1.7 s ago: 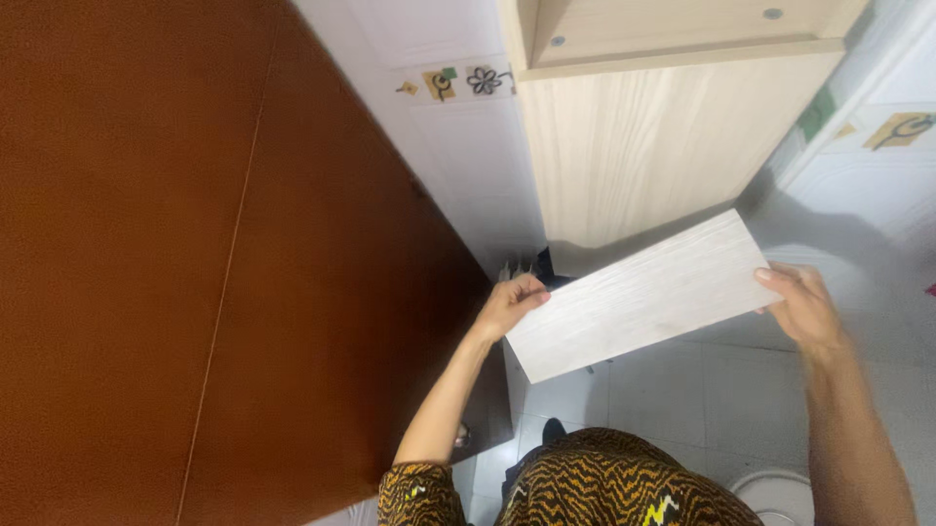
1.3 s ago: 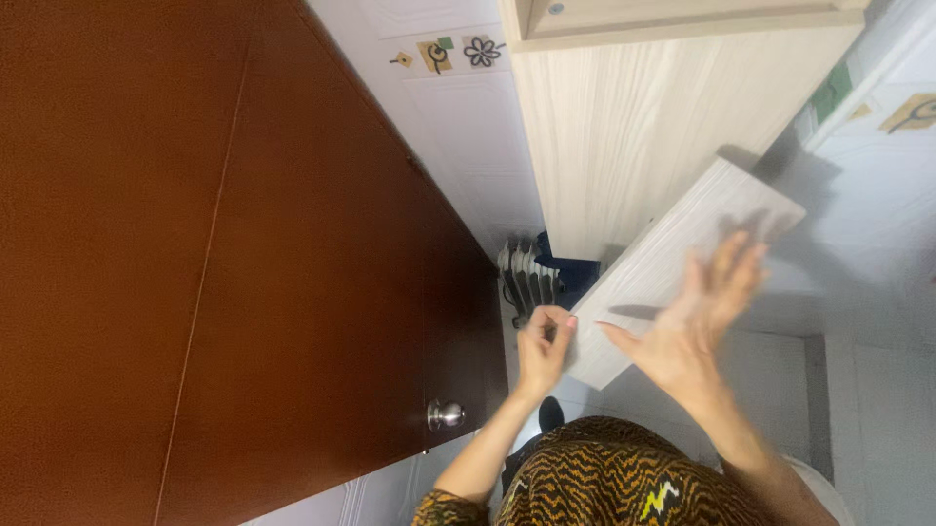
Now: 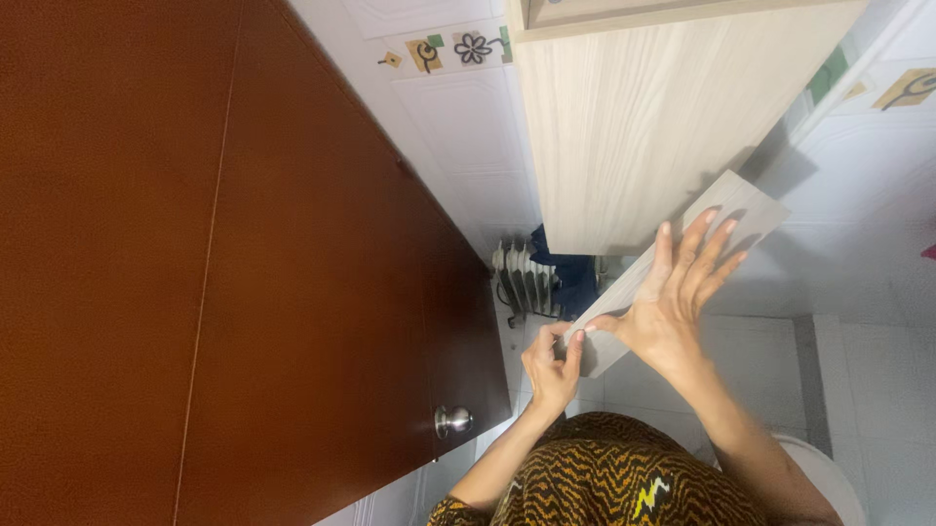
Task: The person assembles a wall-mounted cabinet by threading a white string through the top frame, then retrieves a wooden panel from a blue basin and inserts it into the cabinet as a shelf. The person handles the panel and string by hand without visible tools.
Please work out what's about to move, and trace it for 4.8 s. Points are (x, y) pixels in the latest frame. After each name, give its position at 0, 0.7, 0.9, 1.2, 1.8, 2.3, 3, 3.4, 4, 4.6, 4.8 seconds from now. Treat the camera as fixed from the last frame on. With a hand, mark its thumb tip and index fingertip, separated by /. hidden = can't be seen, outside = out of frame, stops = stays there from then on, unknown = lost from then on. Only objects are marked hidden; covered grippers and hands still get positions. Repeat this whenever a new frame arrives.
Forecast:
whitish wooden shelf panel: (673, 272) (627, 294) (570, 313) (494, 328) (544, 292) (574, 274) (576, 248) (581, 242) (586, 226) stops
light wood cabinet door: (658, 124) (658, 124) (658, 124) (635, 156) (808, 215) (834, 217) stops
left hand: (581, 330)/(569, 329) (542, 336)/(537, 339) (504, 367)/(502, 368) (467, 390)/(471, 393) (482, 340)/(484, 344) (500, 274)/(498, 276) (507, 221)/(505, 222) (516, 212)/(512, 211) (530, 191)/(509, 167) (571, 250)/(578, 255) (565, 247)/(568, 248)
right hand: (578, 324)/(675, 224) (581, 183)/(647, 83) (548, 107)/(583, 21) (557, 129)/(573, 77) (814, 294)/(836, 255) (652, 391)/(659, 362) (656, 279)/(624, 294) (655, 270)/(631, 280) (659, 258)/(638, 261) (661, 254)/(642, 254) (663, 256)/(644, 255)

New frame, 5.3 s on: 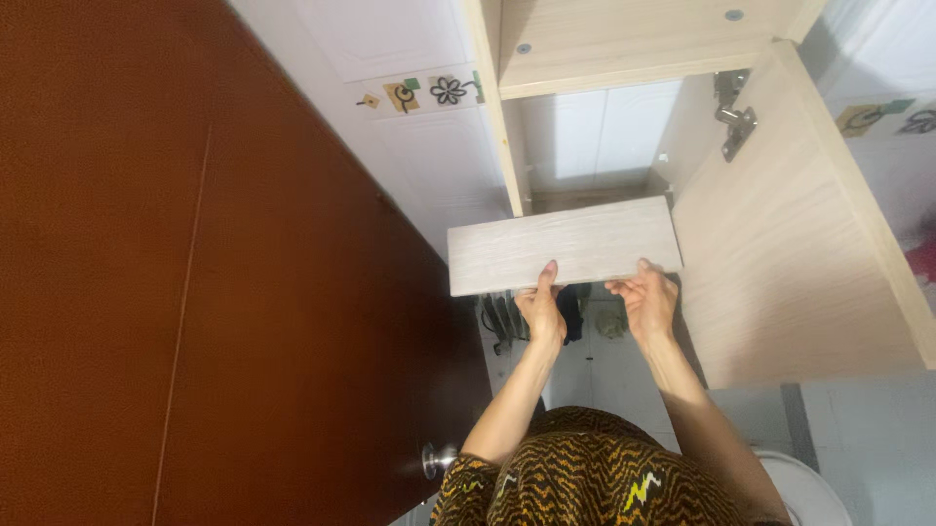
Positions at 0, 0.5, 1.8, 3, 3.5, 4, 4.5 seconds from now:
whitish wooden shelf panel: (565, 245) (564, 242) (567, 244) (565, 244) (567, 245) (528, 267) (508, 265)
left hand: (550, 265)/(548, 260) (547, 262)/(547, 259) (548, 266)/(550, 261) (548, 269)/(554, 265) (546, 269)/(551, 265) (509, 271)/(509, 270) (486, 269)/(488, 268)
right hand: (643, 262)/(628, 266) (643, 259)/(627, 263) (569, 279)/(559, 257) (538, 237)/(529, 216) (536, 237)/(529, 217) (602, 306)/(583, 207) (613, 284)/(538, 265)

